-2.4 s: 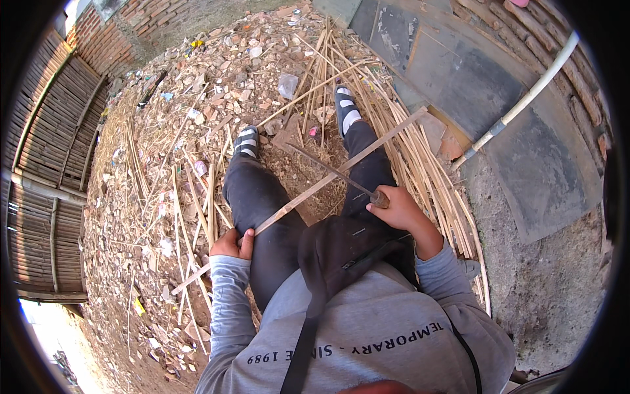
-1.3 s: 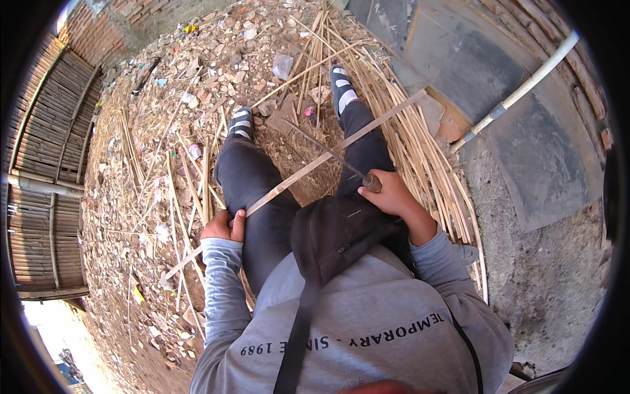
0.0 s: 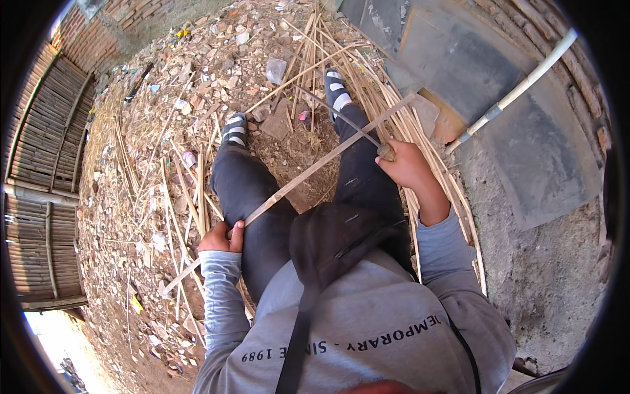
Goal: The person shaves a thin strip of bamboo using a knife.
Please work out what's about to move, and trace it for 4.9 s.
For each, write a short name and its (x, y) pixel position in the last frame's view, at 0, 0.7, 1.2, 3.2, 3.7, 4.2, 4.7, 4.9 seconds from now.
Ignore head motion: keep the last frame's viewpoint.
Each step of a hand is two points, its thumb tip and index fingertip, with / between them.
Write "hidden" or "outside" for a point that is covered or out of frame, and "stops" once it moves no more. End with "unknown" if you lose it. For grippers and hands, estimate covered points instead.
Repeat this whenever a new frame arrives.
long knife with wooden handle: (348, 120) (325, 144) (332, 134) (337, 132) (319, 157) (327, 153) (335, 143) (336, 140)
right hand: (376, 163)/(382, 156) (365, 173)/(373, 167) (367, 173)/(374, 167) (370, 171)/(380, 167) (360, 186)/(368, 179) (362, 186)/(371, 180) (369, 178)/(378, 172) (368, 179)/(376, 172)

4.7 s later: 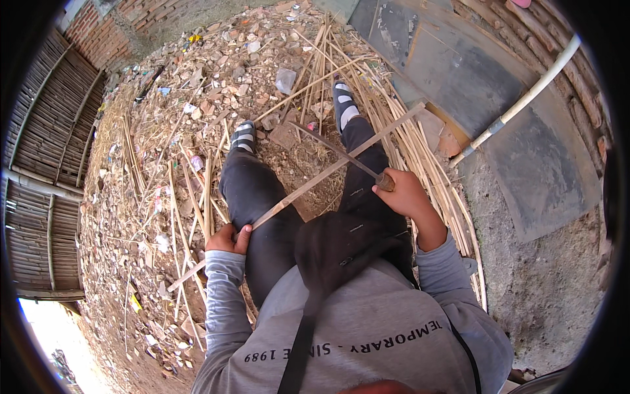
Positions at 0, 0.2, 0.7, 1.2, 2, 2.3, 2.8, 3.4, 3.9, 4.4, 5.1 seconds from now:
right hand: (375, 189)/(383, 183) (374, 190)/(382, 184) (372, 193)/(380, 188) (371, 195)/(380, 190) (370, 197)/(376, 189) (369, 199)/(375, 189) (368, 198)/(377, 192) (368, 198)/(376, 193) (367, 198)/(375, 194) (367, 198)/(376, 194) (381, 198)/(389, 192)

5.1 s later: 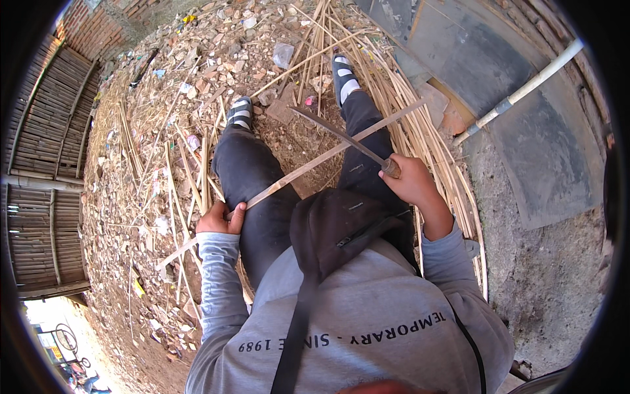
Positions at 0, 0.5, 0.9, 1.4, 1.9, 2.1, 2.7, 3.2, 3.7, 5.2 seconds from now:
long knife with wooden handle: (348, 139) (325, 155) (330, 148) (337, 128) (345, 119) (347, 123) (320, 147) (324, 140) (345, 120) (319, 143)
left hand: (244, 205)/(226, 216) (244, 206)/(226, 218) (245, 206)/(225, 218) (245, 206)/(225, 219) (245, 206)/(225, 217) (244, 205)/(225, 216) (244, 206)/(224, 218) (244, 205)/(225, 218) (244, 205)/(226, 219) (246, 220)/(228, 232)
right hand: (382, 175)/(390, 168) (372, 180)/(381, 171) (376, 172)/(384, 165) (376, 162)/(383, 156) (378, 158)/(384, 151) (377, 158)/(386, 152) (366, 172)/(372, 164) (365, 171)/(373, 163) (377, 159)/(385, 153) (365, 170)/(373, 162)

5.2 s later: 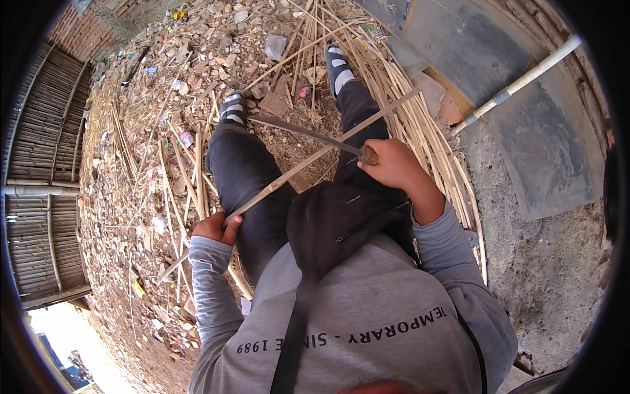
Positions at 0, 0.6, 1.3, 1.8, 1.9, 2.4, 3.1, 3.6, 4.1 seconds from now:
long knife with wooden handle: (315, 135) (314, 129) (325, 115) (314, 136) (313, 132) (340, 110) (345, 103) (321, 124) (335, 112)
right hand: (363, 162)/(371, 154) (361, 161)/(369, 153) (366, 151)/(373, 144) (357, 165)/(367, 158) (358, 162)/(366, 155) (374, 152)/(381, 145) (376, 148)/(382, 138) (363, 158)/(371, 151) (368, 154)/(376, 148)

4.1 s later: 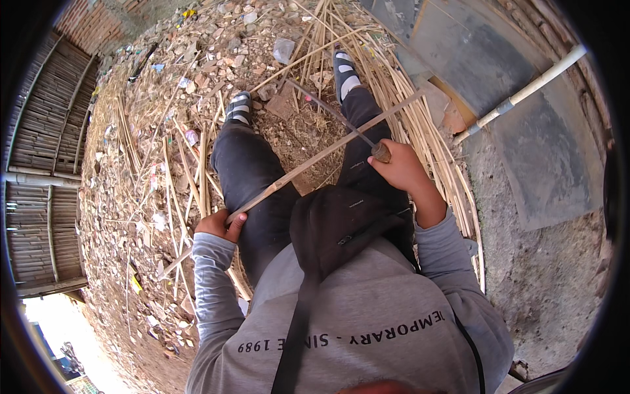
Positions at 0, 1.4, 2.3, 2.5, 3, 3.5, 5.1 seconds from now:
long knife with wooden handle: (340, 117) (326, 135) (316, 148) (361, 111) (348, 111) (346, 107) (309, 141)
left hand: (247, 215)/(227, 224) (247, 215)/(228, 225) (248, 216)/(227, 226) (246, 215)/(227, 227) (245, 215)/(226, 227) (246, 215)/(227, 226) (235, 220)/(228, 225)
right hand: (371, 159)/(379, 154) (371, 168)/(378, 160) (366, 168)/(374, 160) (380, 145)/(388, 139) (377, 149)/(384, 144) (377, 153)/(384, 147) (356, 169)/(364, 157)

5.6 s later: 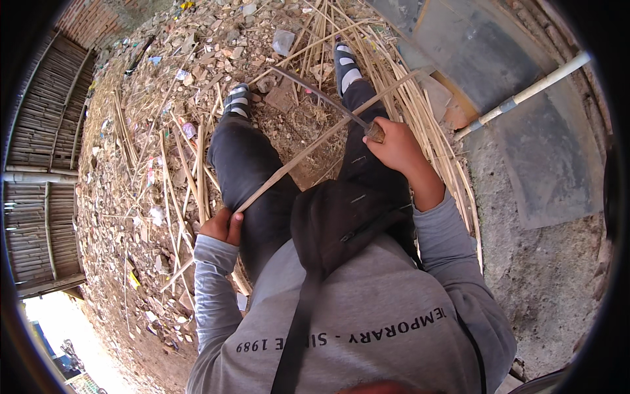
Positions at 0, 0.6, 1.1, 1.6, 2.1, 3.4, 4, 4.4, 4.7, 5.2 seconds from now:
long knife with wooden handle: (329, 99) (295, 137) (327, 96) (335, 93) (328, 94) (315, 97) (299, 128) (300, 131) (334, 90) (311, 125)
thin flat bamboo strip: (289, 165) (286, 167) (285, 161) (284, 166) (283, 166) (282, 165) (282, 167) (282, 169) (283, 170) (275, 178)
left hand: (240, 212)/(230, 221) (239, 211)/(230, 221) (238, 209)/(230, 218) (241, 209)/(231, 220) (241, 210)/(230, 220) (241, 211)/(232, 222) (240, 212)/(233, 223) (240, 213)/(231, 225) (240, 213)/(231, 224) (225, 230)/(217, 242)
right hand: (365, 143)/(372, 135) (354, 151)/(357, 141) (363, 133)/(369, 127) (363, 134)/(367, 128) (360, 133)/(367, 126) (359, 131)/(364, 125) (354, 141)/(360, 135) (361, 140)/(364, 132) (375, 125)/(380, 119) (364, 141)/(371, 134)

